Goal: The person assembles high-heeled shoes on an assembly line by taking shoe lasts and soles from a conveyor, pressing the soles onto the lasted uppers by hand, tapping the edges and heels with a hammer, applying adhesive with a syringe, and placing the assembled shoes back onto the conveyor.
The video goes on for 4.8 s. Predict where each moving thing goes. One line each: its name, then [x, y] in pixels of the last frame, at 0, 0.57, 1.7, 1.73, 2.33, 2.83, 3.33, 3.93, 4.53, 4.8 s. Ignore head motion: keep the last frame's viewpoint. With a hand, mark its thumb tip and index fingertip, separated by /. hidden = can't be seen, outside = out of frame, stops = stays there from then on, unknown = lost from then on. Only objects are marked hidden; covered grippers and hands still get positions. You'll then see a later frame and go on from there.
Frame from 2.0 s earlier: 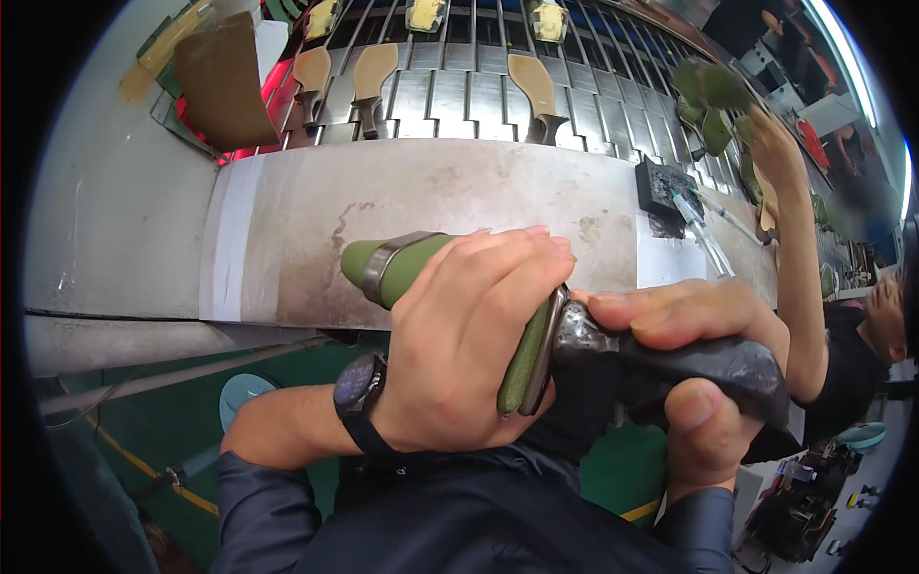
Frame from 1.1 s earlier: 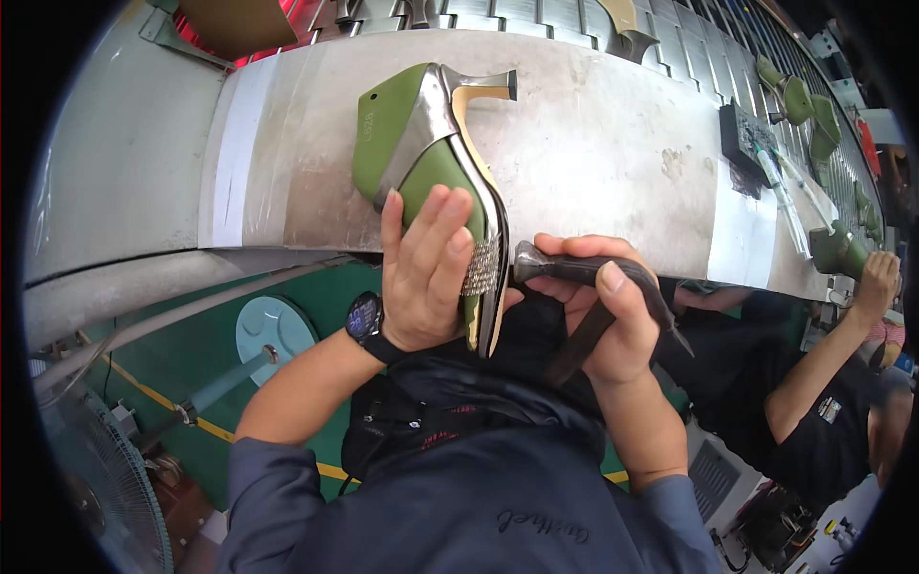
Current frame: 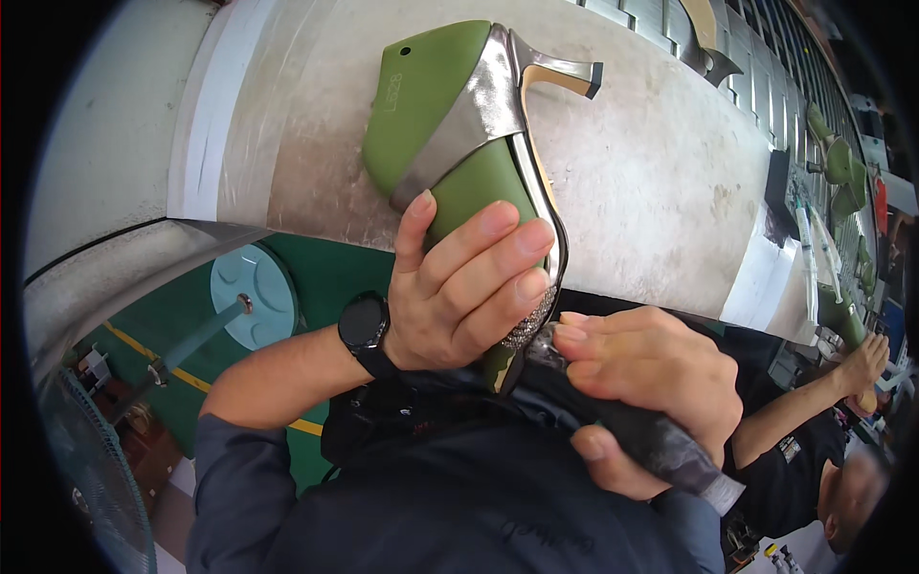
metallic high-heeled shoe on green last: [471, 172] [480, 168] [488, 205] [487, 206] [471, 182] [472, 158] [472, 146] [469, 149] [473, 157] [488, 156]
cobbler's hammer: [632, 423] [651, 435] [641, 101] [639, 96] [654, 59] [682, 145] [712, 258] [655, 200] [655, 193] [661, 198]
left hand: [525, 283]/[539, 274] [534, 288]/[532, 263] [547, 356]/[562, 325] [548, 358]/[562, 326] [527, 308]/[540, 294] [532, 277]/[517, 241] [536, 262]/[522, 219] [544, 282]/[527, 240] [524, 267]/[536, 255] [542, 291]/[544, 252]
right hand: [567, 421]/[580, 367] [606, 451]/[619, 379] [638, 115]/[603, 116] [632, 121]/[596, 106] [593, 70]/[571, 95] [621, 88]/[586, 108] [664, 227]/[638, 190] [674, 217]/[680, 155] [668, 219]/[679, 158] [674, 220]/[684, 164]

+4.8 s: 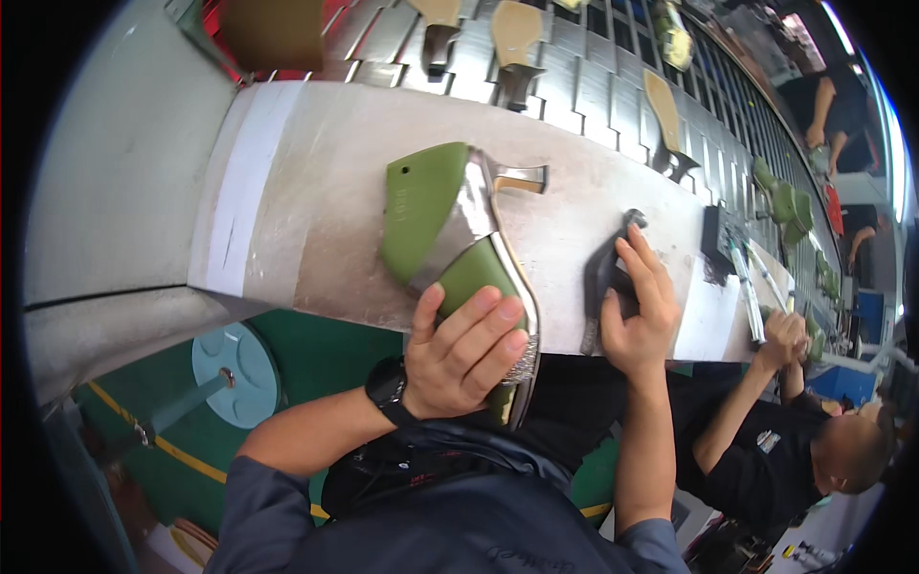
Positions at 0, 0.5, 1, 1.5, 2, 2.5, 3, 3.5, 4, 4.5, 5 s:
metallic high-heeled shoe on green last: [467, 258] [469, 333] [479, 335] [477, 335] [477, 336] [474, 337] [473, 335] [476, 335] [478, 335] [505, 348] [472, 262]
glue syringe with green tip: [740, 264] [740, 264] [655, 364] [579, 406] [573, 404] [578, 415] [586, 431] [587, 405] [581, 403] [738, 315] [740, 279]
left hand: [516, 360]/[516, 331] [492, 408]/[518, 409] [507, 415]/[532, 418] [514, 436]/[537, 427] [513, 432]/[537, 428] [510, 423]/[536, 430] [512, 423]/[536, 431] [510, 425]/[536, 430] [513, 426]/[538, 430] [520, 397]/[526, 315] [465, 117]/[472, 174]
right hand: [619, 287]/[623, 241] [747, 286]/[736, 267] [647, 445]/[659, 378] [566, 512]/[572, 426] [563, 506]/[568, 430] [581, 513]/[576, 441] [604, 534]/[581, 461] [611, 520]/[580, 425] [596, 513]/[573, 423] [763, 337]/[739, 296] [769, 288]/[739, 258]

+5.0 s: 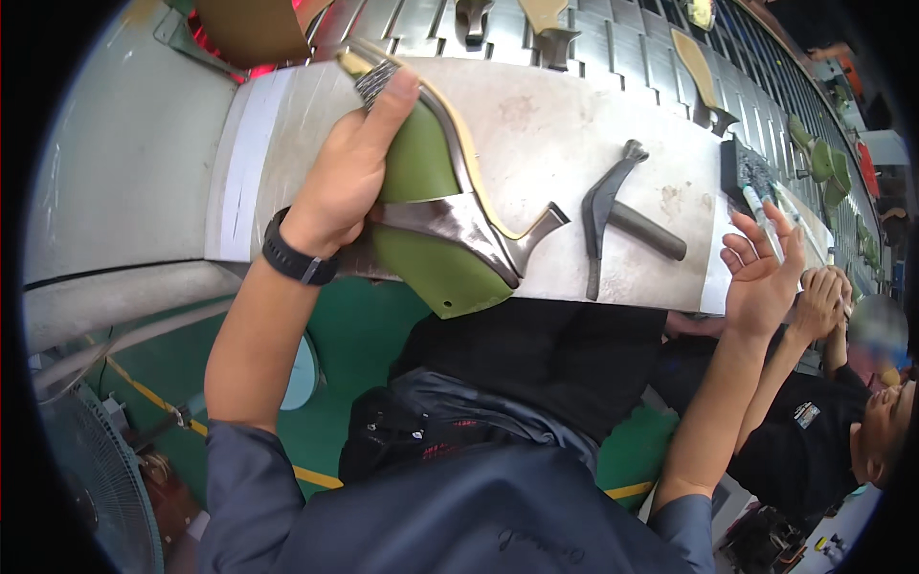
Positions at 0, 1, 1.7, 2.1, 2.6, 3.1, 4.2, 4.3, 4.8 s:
metallic high-heeled shoe on green last: [431, 201] [418, 189] [244, 125] [212, 140] stops
tan sole with metallic heel: [699, 75] [699, 75] [699, 75] [708, 72] [745, 29] [708, 11] [612, 153] [588, 104] [583, 119]
metallic shoe upper on green last: [699, 11] [699, 11] [699, 11] [699, 11] [699, 11] [699, 11] [357, 177] [360, 168] [343, 190]
left hand: [399, 64]/[436, 120] [408, 150]/[407, 126] [240, 132]/[233, 93] [460, 250]/[460, 177] [472, 262]/[452, 196] [457, 261]/[442, 205] [307, 147]/[363, 120] [303, 137]/[372, 113] [275, 169]/[343, 115]
right hand: [798, 232]/[763, 200] [705, 252]/[721, 230] [710, 316]/[721, 298] [719, 95]/[729, 90] [747, 35]/[757, 48] [712, 14]/[731, 3] [616, 104]/[593, 116] [567, 96]/[573, 95] [650, 118]/[574, 120]

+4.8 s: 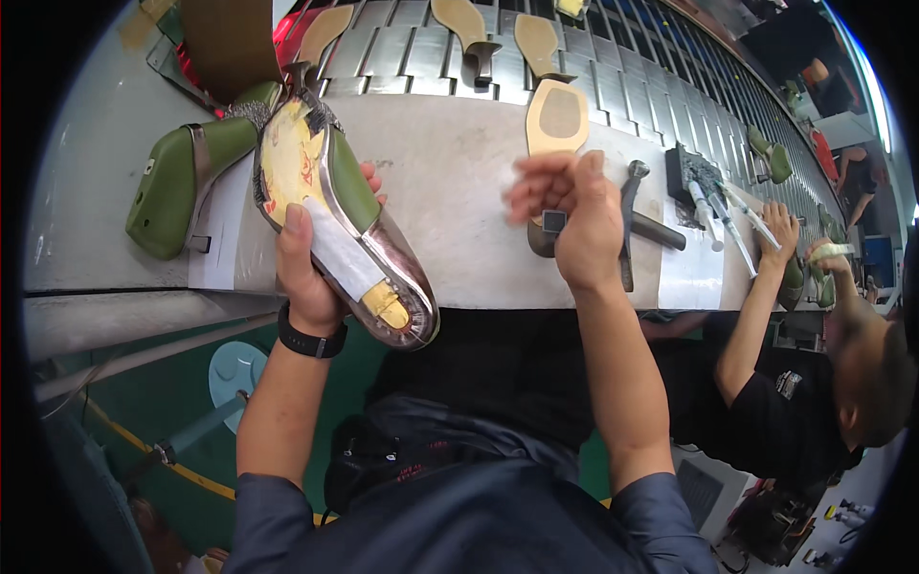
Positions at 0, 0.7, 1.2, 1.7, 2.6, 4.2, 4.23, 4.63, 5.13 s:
tan sole with metallic heel: [556, 151] [561, 146] [594, 219] [571, 306] [568, 335] [576, 329] [570, 328] [540, 360] [538, 355]
metallic shoe upper on green last: [342, 222] [339, 245] [349, 218] [495, 165] [584, 202] [635, 272] [649, 263] [635, 319] [635, 322]
left hand: [281, 200]/[337, 151] [278, 228]/[327, 173] [303, 196]/[352, 156] [510, 214]/[512, 147] [605, 186]/[597, 57] [632, 285]/[661, 231] [630, 282]/[657, 232] [580, 301]/[610, 249] [579, 312]/[616, 274]
right hand: [613, 145]/[547, 151] [545, 159]/[529, 200] [586, 316]/[602, 284] [579, 369]/[571, 338] [545, 382]/[533, 385] [569, 377]/[554, 395] [566, 373]/[554, 394] [551, 404]/[538, 402] [545, 421]/[537, 411]

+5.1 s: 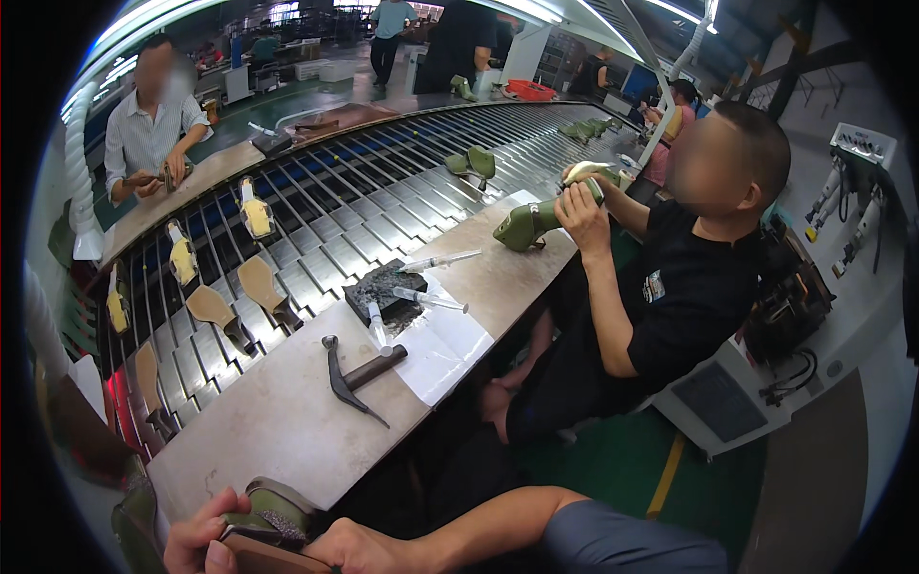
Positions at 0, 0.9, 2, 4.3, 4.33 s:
tan sole with metallic heel: [263, 558] [269, 567] [270, 469] outside outside
metallic shoe upper on green last: [273, 517] [275, 520] [236, 493] [198, 555] [198, 554]
left hand: [216, 542]/[221, 514] [213, 554]/[216, 527] [168, 420]/[217, 382] [163, 548]/[169, 542] [161, 548]/[169, 539]
right hand: outside outside [282, 461]/[284, 489] outside outside

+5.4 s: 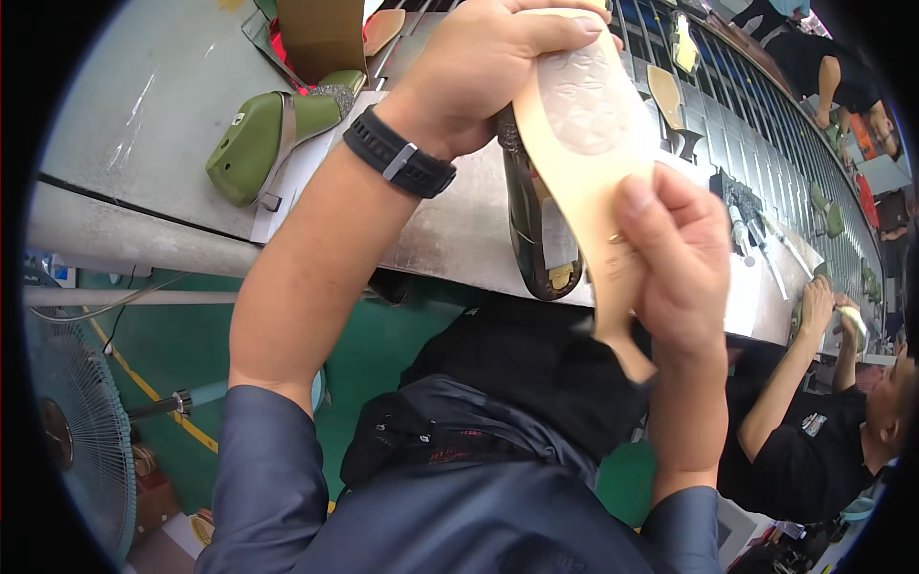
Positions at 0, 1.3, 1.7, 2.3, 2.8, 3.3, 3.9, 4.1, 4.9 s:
tan sole with metallic heel: [592, 172] [570, 155] [529, 246] [576, 286] [571, 274] [571, 272] [563, 239] [599, 246] [609, 248]
metallic shoe upper on green last: [538, 215] [575, 199] [495, 257] [546, 266] [542, 257] [543, 254] [532, 240] [555, 240] [566, 248]
left hand: [596, 27]/[622, 31] [534, 289]/[510, 217] [446, 234]/[487, 167] [584, 196]/[591, 172] [572, 126]/[604, 176] [576, 130]/[603, 179] [576, 106]/[593, 124] [608, 104]/[616, 135] [628, 122]/[621, 139]
right hand: [618, 172]/[591, 187] [574, 168]/[540, 196] [659, 255]/[619, 236] [591, 298]/[636, 233] [584, 238]/[606, 209] [578, 229]/[599, 202] [632, 144]/[630, 189] [608, 156]/[625, 167] [613, 176]/[612, 173]

